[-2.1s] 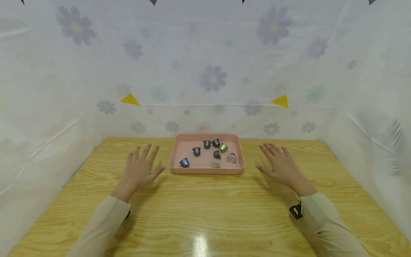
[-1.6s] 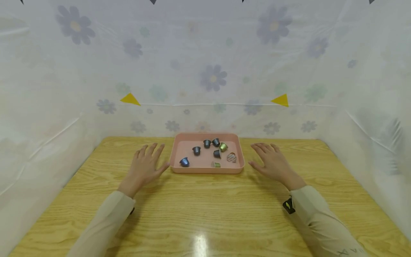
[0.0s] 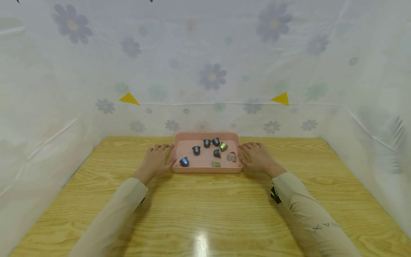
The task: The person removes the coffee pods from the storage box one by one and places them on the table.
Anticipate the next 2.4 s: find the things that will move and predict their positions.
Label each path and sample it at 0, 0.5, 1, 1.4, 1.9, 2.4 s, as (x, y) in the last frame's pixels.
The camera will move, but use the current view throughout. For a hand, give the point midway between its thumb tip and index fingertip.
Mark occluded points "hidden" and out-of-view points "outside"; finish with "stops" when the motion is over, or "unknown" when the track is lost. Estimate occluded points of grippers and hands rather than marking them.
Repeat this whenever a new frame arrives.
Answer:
left hand: (177, 152) (178, 153) (177, 154) (177, 155) (178, 158) (179, 160)

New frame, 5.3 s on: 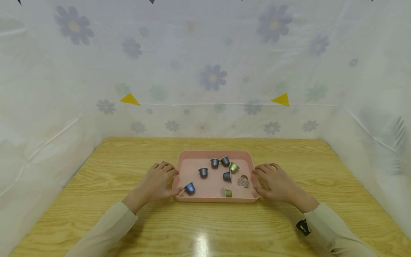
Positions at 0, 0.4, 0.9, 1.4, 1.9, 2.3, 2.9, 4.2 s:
left hand: (182, 181) (182, 182) (181, 177) (182, 169) (183, 164) stops
right hand: (255, 180) (255, 180) (256, 176) (252, 174) (247, 177) (245, 180) (242, 182) (244, 179)

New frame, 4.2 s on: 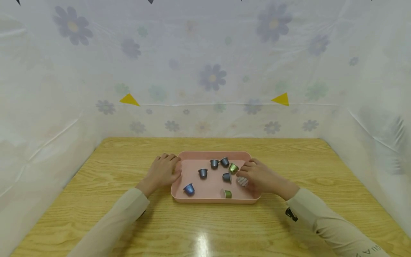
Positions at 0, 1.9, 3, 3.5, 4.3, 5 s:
brown coffee pod with striped foil lid: (243, 181) (256, 158) (262, 159) stops
right hand: (243, 179) (256, 160) (264, 161) stops

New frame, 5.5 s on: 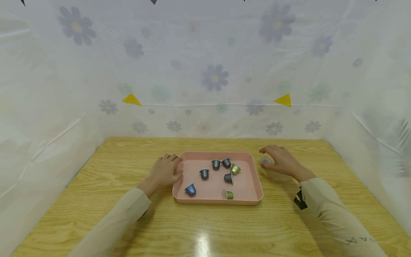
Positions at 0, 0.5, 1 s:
right hand: (262, 158) (254, 160) (246, 165)

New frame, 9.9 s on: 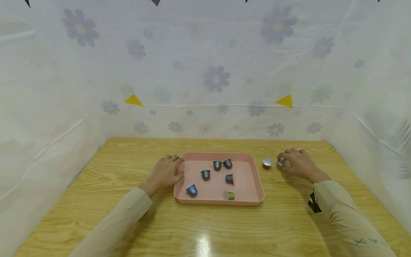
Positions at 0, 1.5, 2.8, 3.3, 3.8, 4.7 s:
right hand: (282, 164) (280, 162) (262, 163) (253, 167) (245, 173) (233, 179)

